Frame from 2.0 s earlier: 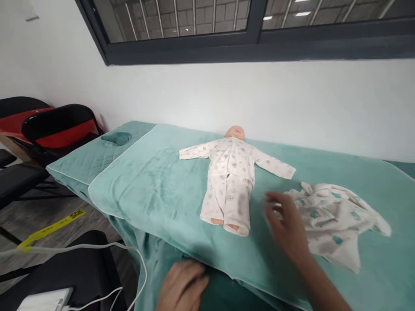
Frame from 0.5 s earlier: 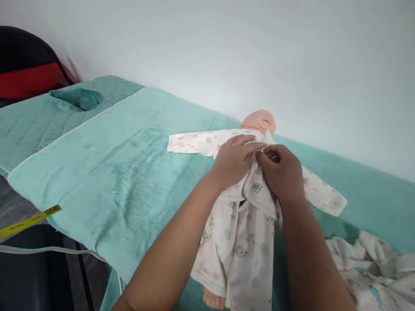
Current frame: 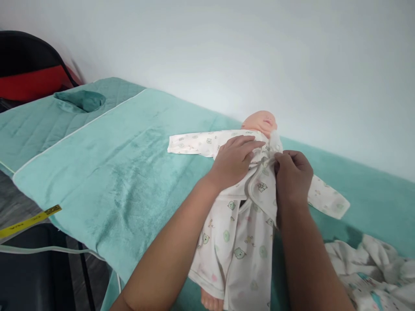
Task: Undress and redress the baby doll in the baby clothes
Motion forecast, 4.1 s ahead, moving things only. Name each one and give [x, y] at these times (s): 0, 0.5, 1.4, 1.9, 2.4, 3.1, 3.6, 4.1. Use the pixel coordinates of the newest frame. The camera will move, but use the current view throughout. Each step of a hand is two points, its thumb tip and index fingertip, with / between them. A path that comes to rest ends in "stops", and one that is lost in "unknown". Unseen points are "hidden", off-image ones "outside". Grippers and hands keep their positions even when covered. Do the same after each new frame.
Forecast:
baby doll: [248, 180] [248, 180] [248, 180] [248, 180] [248, 180] [247, 173] [246, 172] [254, 175]
baby top with pastel print: [254, 171] [252, 172] [255, 174] [259, 167] [299, 187] [211, 158] [206, 160] [211, 165]
left hand: [250, 153]/[265, 146] [258, 167]/[262, 167] [259, 175]/[263, 171] [255, 158]/[258, 156] [187, 142]/[181, 138] [212, 135]/[209, 137] [204, 134]/[205, 138] [199, 134]/[203, 136]
right hand: [277, 155]/[279, 159] [253, 178]/[264, 180] [267, 177]/[265, 181] [277, 171]/[275, 178] [347, 212]/[344, 218] [225, 140]/[223, 136] [212, 145]/[210, 141] [215, 144]/[219, 139]

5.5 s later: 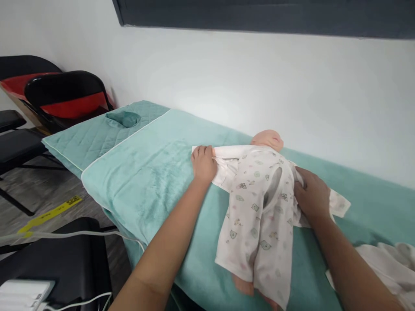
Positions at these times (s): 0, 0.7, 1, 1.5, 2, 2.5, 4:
baby doll: [263, 183] [260, 177] [257, 173] [251, 180] [253, 183] [254, 182] [260, 180]
baby top with pastel print: [298, 199] [308, 204] [306, 201] [302, 198] [301, 199] [300, 200] [325, 221]
baby pants with pastel print: [258, 225] [258, 225] [258, 225] [258, 225] [258, 225] [258, 225] [256, 238]
left hand: [211, 159]/[212, 148] [298, 180]/[295, 177] [292, 179]/[292, 170] [285, 161]/[289, 158] [287, 161]/[291, 156] [287, 165]/[287, 158] [243, 167]/[234, 176]
right hand: [297, 182]/[293, 169] [312, 182]/[308, 170] [312, 182]/[311, 170] [330, 189]/[332, 179] unknown

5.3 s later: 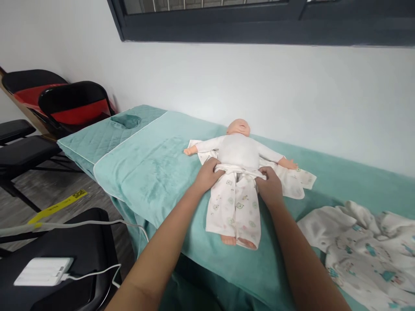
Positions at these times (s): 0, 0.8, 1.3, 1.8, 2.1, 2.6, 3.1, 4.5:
baby pants with pastel print: [235, 203] [234, 207] [235, 213] [234, 216] [233, 216] [239, 211] [248, 230] [192, 174]
left hand: [222, 171]/[221, 170] [215, 182]/[217, 180] [225, 195]/[220, 188] [218, 196]/[212, 196] [217, 213]/[220, 191] [235, 235]/[228, 198] [234, 211]/[234, 190] [207, 160]/[213, 162]
right hand: [258, 178]/[258, 176] [255, 186]/[255, 183] [245, 206]/[252, 202] [248, 202]/[249, 203] [245, 233]/[250, 205] [246, 234]/[255, 212] [270, 224]/[263, 214] [198, 115]/[205, 117]

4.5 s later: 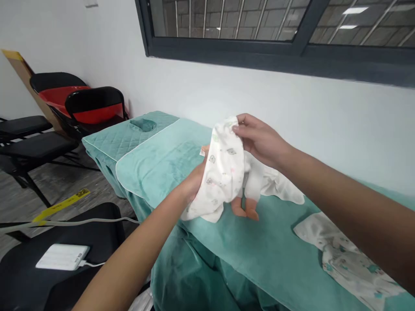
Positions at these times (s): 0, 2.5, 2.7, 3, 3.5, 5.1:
baby doll: [250, 168] [197, 134] stops
baby top with pastel print: [276, 184] [276, 184] [276, 184] [265, 182] [255, 186] hidden
baby pants with pastel print: [219, 171] [215, 180] [215, 180] [212, 184] [244, 184] hidden
left hand: [232, 161]/[233, 164] [190, 129]/[191, 132] [186, 136]/[184, 132] [203, 165]/[220, 162] [247, 167]/[251, 157] unknown
right hand: [231, 128]/[234, 130] [208, 122]/[212, 122] [218, 127]/[220, 134] [242, 158]/[249, 162] [258, 172]/[252, 172] [263, 198]/[258, 196]

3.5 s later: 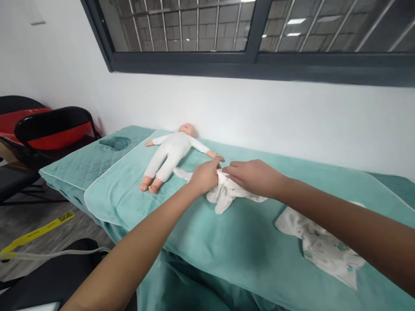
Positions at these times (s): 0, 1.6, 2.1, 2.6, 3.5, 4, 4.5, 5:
baby top with pastel print: [237, 188] hidden hidden outside stops
baby pants with pastel print: [220, 192] hidden hidden outside stops
white baby top with teal print: [324, 242] [324, 242] [324, 242] [320, 228] [298, 213] [266, 211] [229, 181] [237, 207]
white baby pants with teal print: [347, 216] [347, 216] [347, 216] [349, 220] [387, 245] [364, 254] stops
right hand: [231, 178]/[226, 178] [243, 201]/[239, 200] [270, 224]/[268, 221] [316, 237]/[319, 219] outside [254, 225]/[249, 215] [243, 175]/[229, 174] [265, 185]/[258, 186]

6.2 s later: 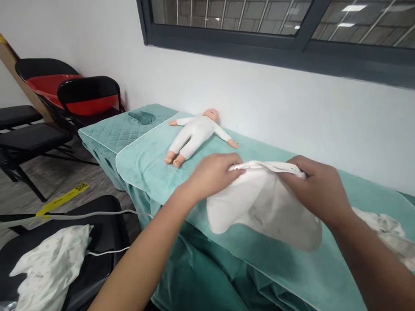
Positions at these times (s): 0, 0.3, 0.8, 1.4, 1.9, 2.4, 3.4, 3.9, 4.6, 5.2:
white baby top with teal print: [263, 200] [254, 189] [265, 193] [276, 194] [284, 191] [256, 194] [250, 181] [251, 179] [247, 183] [247, 182]
left hand: [244, 169]/[240, 172] [218, 161]/[220, 163] [229, 164]/[236, 161] [229, 163]/[239, 159] [222, 160]/[229, 154] [226, 161]/[227, 155] [241, 167]/[239, 158] [245, 165]/[243, 153] [243, 167]/[239, 158] [243, 168]/[239, 159]
right hand: [281, 173]/[285, 179] [288, 174]/[288, 172] [282, 194]/[281, 184] [309, 190]/[294, 176] [356, 196]/[337, 181] [291, 179]/[286, 173] [260, 170]/[261, 166] [261, 171]/[266, 160] [258, 170]/[262, 164] [258, 171]/[261, 164]

